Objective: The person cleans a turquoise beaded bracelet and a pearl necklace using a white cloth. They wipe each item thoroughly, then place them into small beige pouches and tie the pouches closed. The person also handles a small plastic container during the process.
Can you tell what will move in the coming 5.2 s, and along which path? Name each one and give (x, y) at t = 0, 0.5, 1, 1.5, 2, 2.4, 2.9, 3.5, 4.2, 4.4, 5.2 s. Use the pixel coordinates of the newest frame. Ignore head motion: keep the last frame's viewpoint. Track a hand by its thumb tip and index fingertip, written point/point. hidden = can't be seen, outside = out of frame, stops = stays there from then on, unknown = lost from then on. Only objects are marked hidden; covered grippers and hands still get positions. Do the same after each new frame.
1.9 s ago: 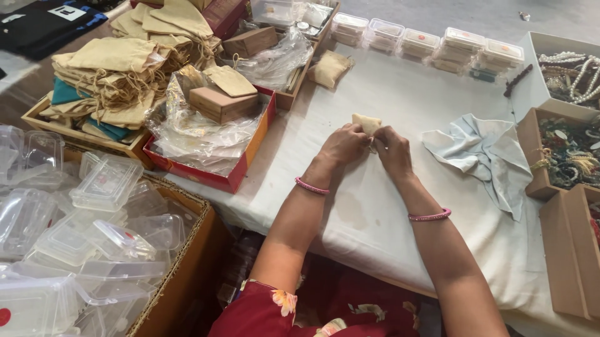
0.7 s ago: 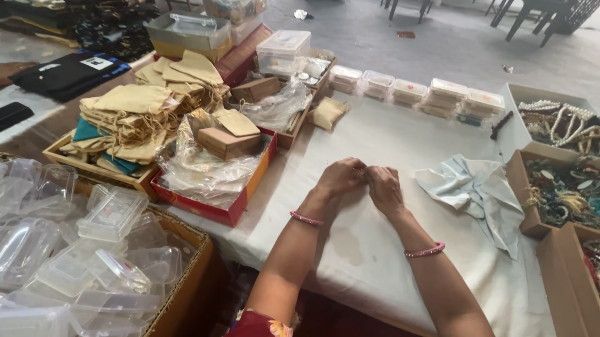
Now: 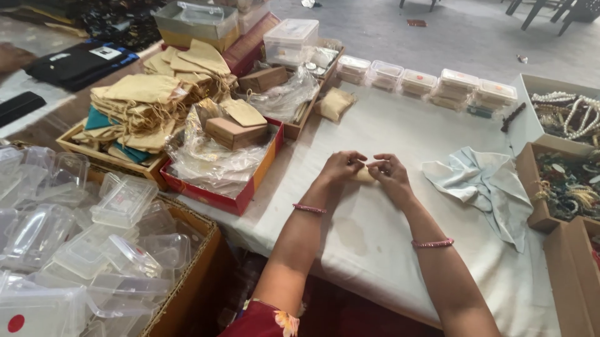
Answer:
small beige drawstring pouch: (366, 174) (366, 182) (374, 169) (372, 153) (375, 150) (385, 147) (404, 149) (361, 161) (370, 166) (366, 166) hidden
clear plastic container with red sticker: (125, 201) (125, 201) (125, 201) (125, 201) (114, 163) (243, 54) (363, 149) (371, 141) (377, 156) (377, 156) (373, 161)
left hand: (363, 165)/(365, 158) (366, 172)/(361, 165) (378, 161)/(382, 136) (233, 97)/(230, 90) (133, 175)/(95, 123) (256, 79)/(235, 58) (359, 158)/(371, 150) (367, 159)/(364, 131) (364, 167)/(364, 158) (363, 165)/(360, 165) (364, 180)/(363, 157)
right hand: (371, 168)/(375, 156) (367, 177)/(372, 174) (369, 166)/(378, 150) (373, 157)/(374, 146) (374, 151)/(374, 146) (382, 147)/(383, 143) (404, 146)/(407, 142) (366, 167)/(366, 155) (373, 170)/(376, 167) (369, 174)/(369, 173) (387, 170)/(385, 163)

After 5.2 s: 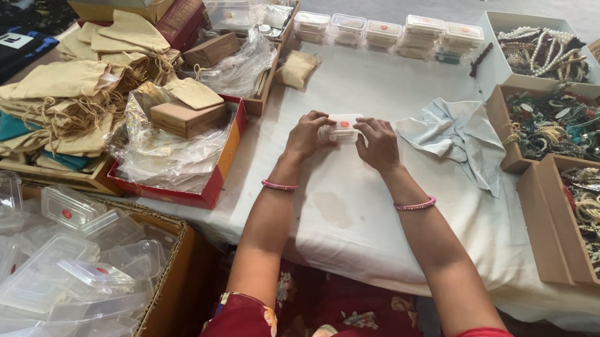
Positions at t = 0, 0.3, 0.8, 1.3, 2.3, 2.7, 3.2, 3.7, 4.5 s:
clear plastic container with red sticker: (344, 127) (344, 127) (344, 126) (354, 101) (438, 73) stops
pale beaded necklace: hidden hidden hidden hidden hidden hidden hidden (585, 78) (569, 82)
left hand: (338, 149)/(334, 124) (334, 149)/(333, 126) (337, 145)/(333, 124) (351, 158)/(336, 113) (343, 156)/(335, 131) (344, 154)/(336, 130) (346, 153)/(338, 129) (348, 152)/(342, 125) (352, 149)/(343, 124)
right hand: (358, 135)/(356, 128) (358, 139)/(356, 133) (354, 140)/(356, 133) (372, 112)/(357, 100) (506, 84)/(496, 82) (535, 141)/(553, 136) (542, 154)/(540, 142) outside (580, 73)/(588, 63)

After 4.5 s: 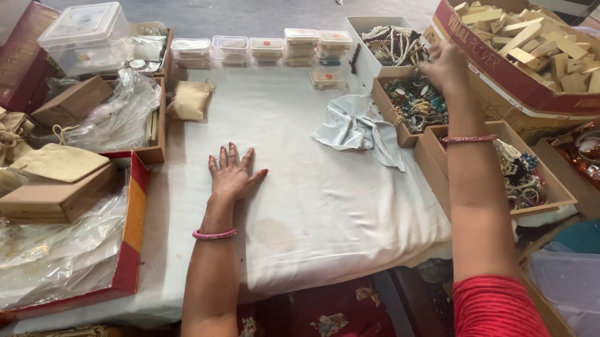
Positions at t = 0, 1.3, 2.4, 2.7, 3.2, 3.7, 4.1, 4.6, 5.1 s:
pale beaded necklace: (419, 68) (317, 157) (256, 158) (253, 160) (259, 161) (268, 168) (279, 169) (256, 165) (276, 162)
left hand: (267, 171)/(251, 148) (262, 169)/(248, 152) (230, 145)/(229, 140) (201, 139)/(201, 135) (209, 151)/(221, 135) (264, 173)/(253, 161) (242, 148)/(244, 148) (241, 154)/(232, 148) (254, 158)/(246, 161)
right hand: (423, 64)/(426, 55) (339, 70)/(331, 45) (283, 145)/(285, 144) (280, 147)/(281, 143) (290, 133)/(295, 129) (276, 164)/(271, 160) (300, 130)/(296, 124) (313, 117)/(305, 110) (291, 155)/(289, 154)

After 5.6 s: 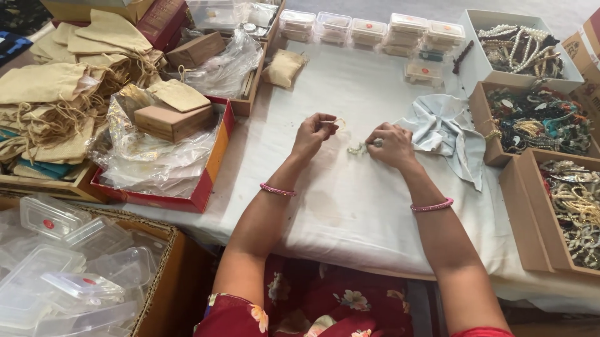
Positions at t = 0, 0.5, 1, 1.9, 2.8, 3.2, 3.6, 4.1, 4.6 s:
pale beaded necklace: (353, 147) (342, 141) (342, 136) (340, 131) (326, 134) (333, 134) (326, 131) (331, 131) (337, 130)
white cleaning cloth: (445, 131) (445, 131) (445, 131) (444, 131) (374, 132) (375, 110) (373, 133) (341, 126) (406, 126)
left hand: (331, 124)/(334, 119) (344, 129)/(353, 130) (351, 139)/(352, 109) (308, 130)/(307, 122) (305, 129)/(304, 128) (308, 128)/(301, 128) (297, 127)/(290, 124) (303, 125)/(291, 121) (306, 126)/(298, 124)
right hand: (370, 146)/(368, 141) (346, 142)/(350, 138) (343, 149)/(343, 126) (417, 124)/(446, 101) (341, 132)/(345, 117) (363, 117)/(354, 100) (362, 129)/(353, 128) (315, 146)/(313, 127) (371, 115)/(386, 98)

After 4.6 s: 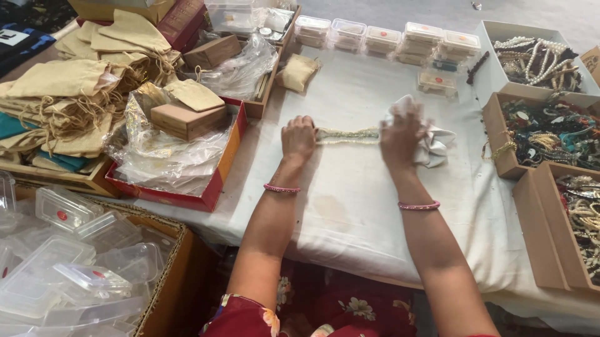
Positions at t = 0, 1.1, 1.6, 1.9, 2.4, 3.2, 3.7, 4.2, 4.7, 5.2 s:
pale beaded necklace: (348, 136) (351, 136) (347, 138) (340, 140) (329, 142) (365, 140) (350, 138) (347, 139) (333, 141) (336, 141)
white cleaning cloth: (420, 134) (424, 136) (409, 124) (346, 135) (355, 120) (321, 130) (406, 113) (404, 135) (364, 126) (362, 127)
right hand: (383, 123)/(398, 106) (385, 128)/(389, 124) (400, 125)/(395, 120) (322, 154)/(325, 133) (359, 138)/(347, 126) (337, 145)/(324, 131) (398, 125)/(400, 126) (389, 133)/(390, 135) (356, 135)/(352, 134) (348, 137)/(351, 133)

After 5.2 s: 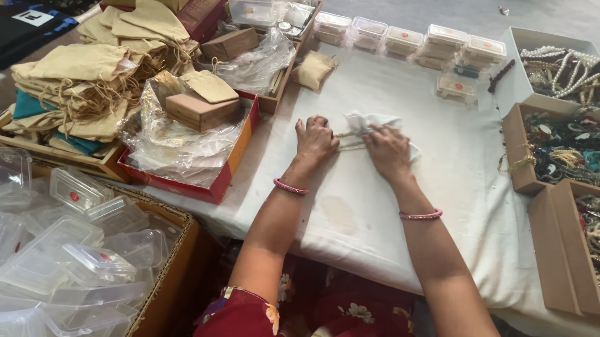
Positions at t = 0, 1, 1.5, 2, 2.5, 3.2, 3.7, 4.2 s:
pale beaded necklace: (351, 141) (359, 138) (356, 137) (363, 139) (370, 140) (368, 139) (359, 141) hidden
white cleaning cloth: (380, 130) (394, 110) (397, 139) (370, 128) (424, 122) (411, 116) (397, 123) (369, 133)
left hand: (335, 140)/(331, 136) (335, 132)/(339, 135) (335, 133)/(334, 131) (345, 139)/(342, 125) (342, 134)/(332, 139) (343, 136)/(337, 136) (343, 138)/(336, 138) (336, 136)/(333, 126)
right hand: (364, 139)/(367, 135) (384, 127)/(396, 119) (373, 134)/(382, 144) (344, 148)/(352, 126) (399, 131)/(410, 131) (396, 127)/(404, 127) (378, 133)/(385, 131) (369, 153)/(353, 146)

